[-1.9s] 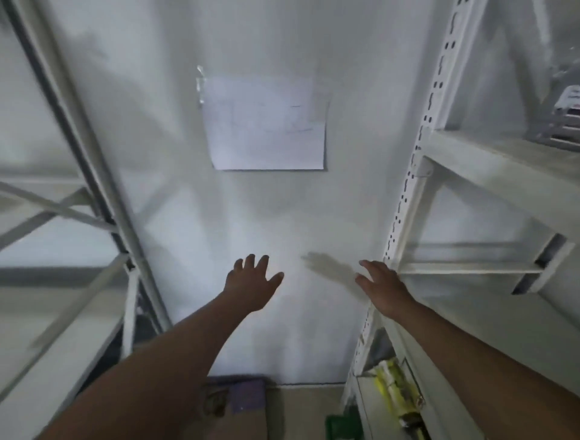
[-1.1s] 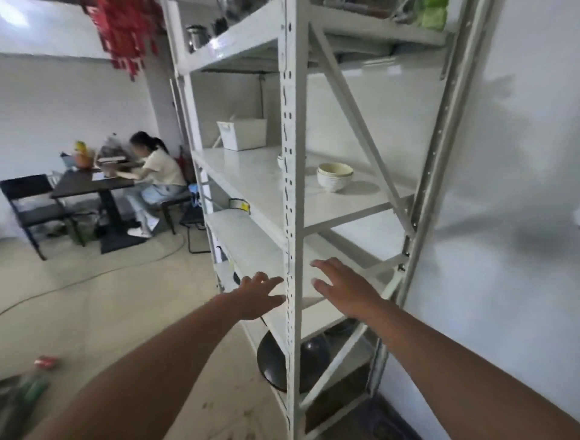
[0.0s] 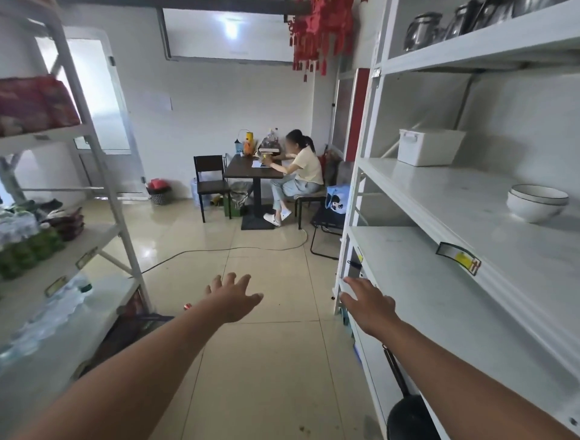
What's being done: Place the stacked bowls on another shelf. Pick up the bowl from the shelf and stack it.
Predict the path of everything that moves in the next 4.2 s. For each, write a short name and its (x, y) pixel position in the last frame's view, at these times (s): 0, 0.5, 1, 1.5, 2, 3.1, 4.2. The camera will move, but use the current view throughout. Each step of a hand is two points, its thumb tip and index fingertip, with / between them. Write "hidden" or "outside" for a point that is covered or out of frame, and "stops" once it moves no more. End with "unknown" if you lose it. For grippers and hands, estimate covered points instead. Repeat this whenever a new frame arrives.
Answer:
left hand: (261, 292)/(247, 273) (266, 242)/(254, 232) (267, 213)/(257, 208) (279, 192)/(274, 188) (337, 186)/(350, 172) (494, 200)/(527, 194) (513, 212)/(518, 199)
right hand: (343, 291)/(343, 279) (326, 242)/(326, 237) (316, 217)/(318, 214) (309, 195)/(312, 192) (377, 155)/(384, 151) (573, 236)/outside outside

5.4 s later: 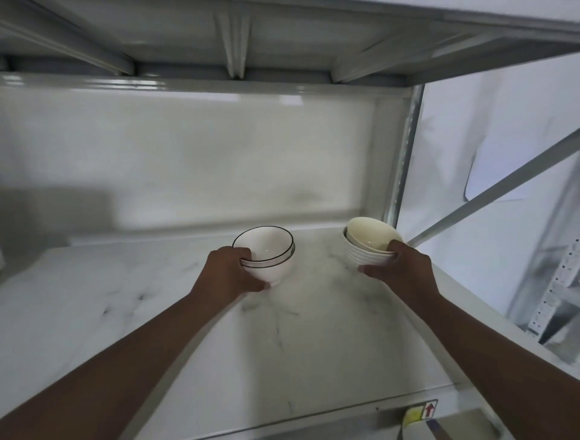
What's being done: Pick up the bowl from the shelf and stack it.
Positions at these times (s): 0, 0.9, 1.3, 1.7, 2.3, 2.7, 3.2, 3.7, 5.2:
stack of white black-rimmed bowls: (266, 253) (354, 301) (569, 360) outside outside outside outside outside outside
stack of cream and white bowls: (372, 241) (498, 375) outside hidden hidden hidden hidden outside outside
left hand: (274, 291)/(260, 268) (347, 368)/(331, 316) outside/(499, 381) outside outside outside outside outside outside
right hand: (359, 270)/(386, 260) (464, 378)/(527, 379) outside unknown

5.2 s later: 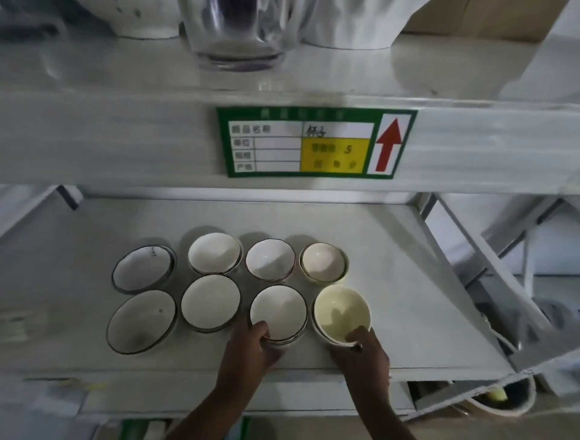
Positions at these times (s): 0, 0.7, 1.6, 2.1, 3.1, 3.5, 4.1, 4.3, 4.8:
stack of white black-rimmed bowls: (278, 314) (279, 314) (281, 316) (275, 295) (271, 251) stops
stack of cream and white bowls: (342, 315) (334, 310) (320, 305) (311, 304) (311, 304) (311, 304) (337, 309) (343, 298) (334, 249)
left hand: (283, 355)/(266, 346) (272, 323)/(252, 292) (255, 319)/(258, 290) (248, 299)/(252, 273) (251, 255)/(249, 256) (252, 250)/(241, 243) (320, 319)/(317, 318) (319, 304)/(321, 309) (309, 255)/(312, 258)
right hand: (333, 349)/(346, 347) (330, 345)/(357, 303) (333, 316)/(339, 318) (291, 310)/(293, 323) (288, 252)/(295, 258) (301, 244)/(305, 253) (358, 321)/(355, 314) (365, 311)/(357, 301) (352, 257)/(345, 255)

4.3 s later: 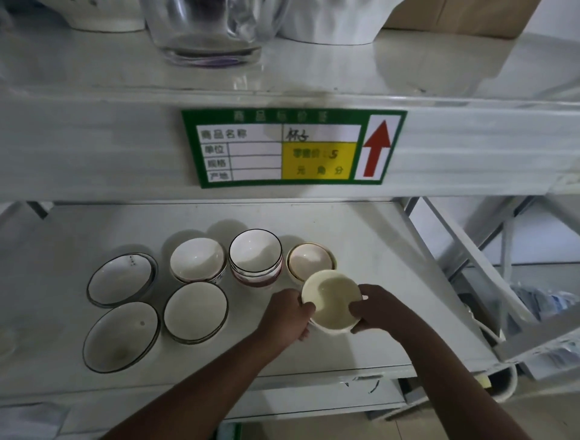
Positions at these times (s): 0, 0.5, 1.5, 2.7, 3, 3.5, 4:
stack of cream and white bowls: (332, 302) (321, 251) (317, 254) (328, 251) (320, 251) (319, 253) (314, 258)
left hand: (308, 307)/(310, 312) (296, 257)/(299, 260) (295, 257)/(293, 263) (308, 287)/(306, 279) (300, 276)/(297, 253) (300, 280)/(302, 254) (283, 280)/(291, 275)
right hand: (354, 311)/(346, 301) (339, 257)/(332, 255) (335, 252)/(335, 255) (349, 256)/(344, 261) (341, 256)/(337, 261) (337, 256)/(336, 262) (346, 235)/(350, 236)

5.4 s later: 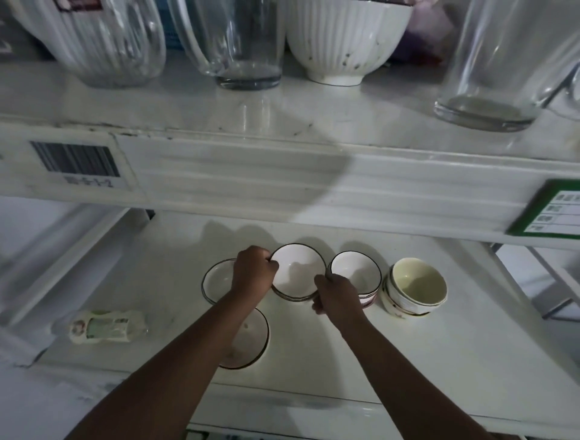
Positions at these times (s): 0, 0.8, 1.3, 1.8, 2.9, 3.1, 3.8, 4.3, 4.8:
left hand: (271, 269)/(259, 274) (274, 266)/(268, 277) (272, 268)/(271, 273) (282, 266)/(279, 267) (289, 269)/(275, 270) (290, 266)/(279, 263) (285, 269)/(282, 259) (285, 270)/(280, 258) (281, 268)/(280, 262)
right hand: (317, 281)/(315, 295) (305, 289)/(316, 271) (295, 303)/(308, 271) (298, 305)/(313, 280) (336, 277)/(331, 280) (308, 279)/(304, 283) (305, 285)/(302, 269) (309, 287)/(304, 272) (310, 287)/(304, 270)

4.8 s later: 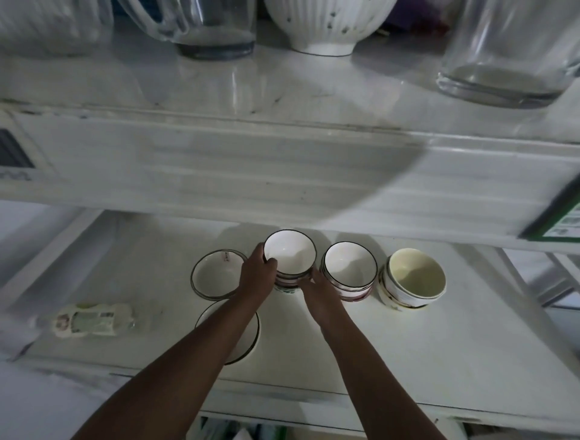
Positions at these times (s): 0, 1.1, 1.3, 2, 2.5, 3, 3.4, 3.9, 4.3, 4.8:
wide off-white dark-rimmed bowl: (238, 335) (207, 339) (228, 338) (309, 342) (376, 260) stops
left hand: (272, 260)/(272, 253) (206, 337)/(209, 317) (222, 336)/(228, 317) (295, 336)/(301, 325) (332, 249)/(342, 248) (332, 253)/(327, 256) (331, 248)/(324, 251) (331, 252)/(326, 254) (332, 253)/(327, 257) (330, 242)/(326, 258)
right hand: (302, 280)/(296, 262) (254, 334)/(257, 335) (271, 331)/(273, 338) (340, 340)/(335, 342) (382, 261)/(381, 268) (375, 257)/(371, 258) (374, 255)/(375, 257) (373, 260)/(373, 261) (375, 255)/(376, 261) (379, 253)/(377, 249)

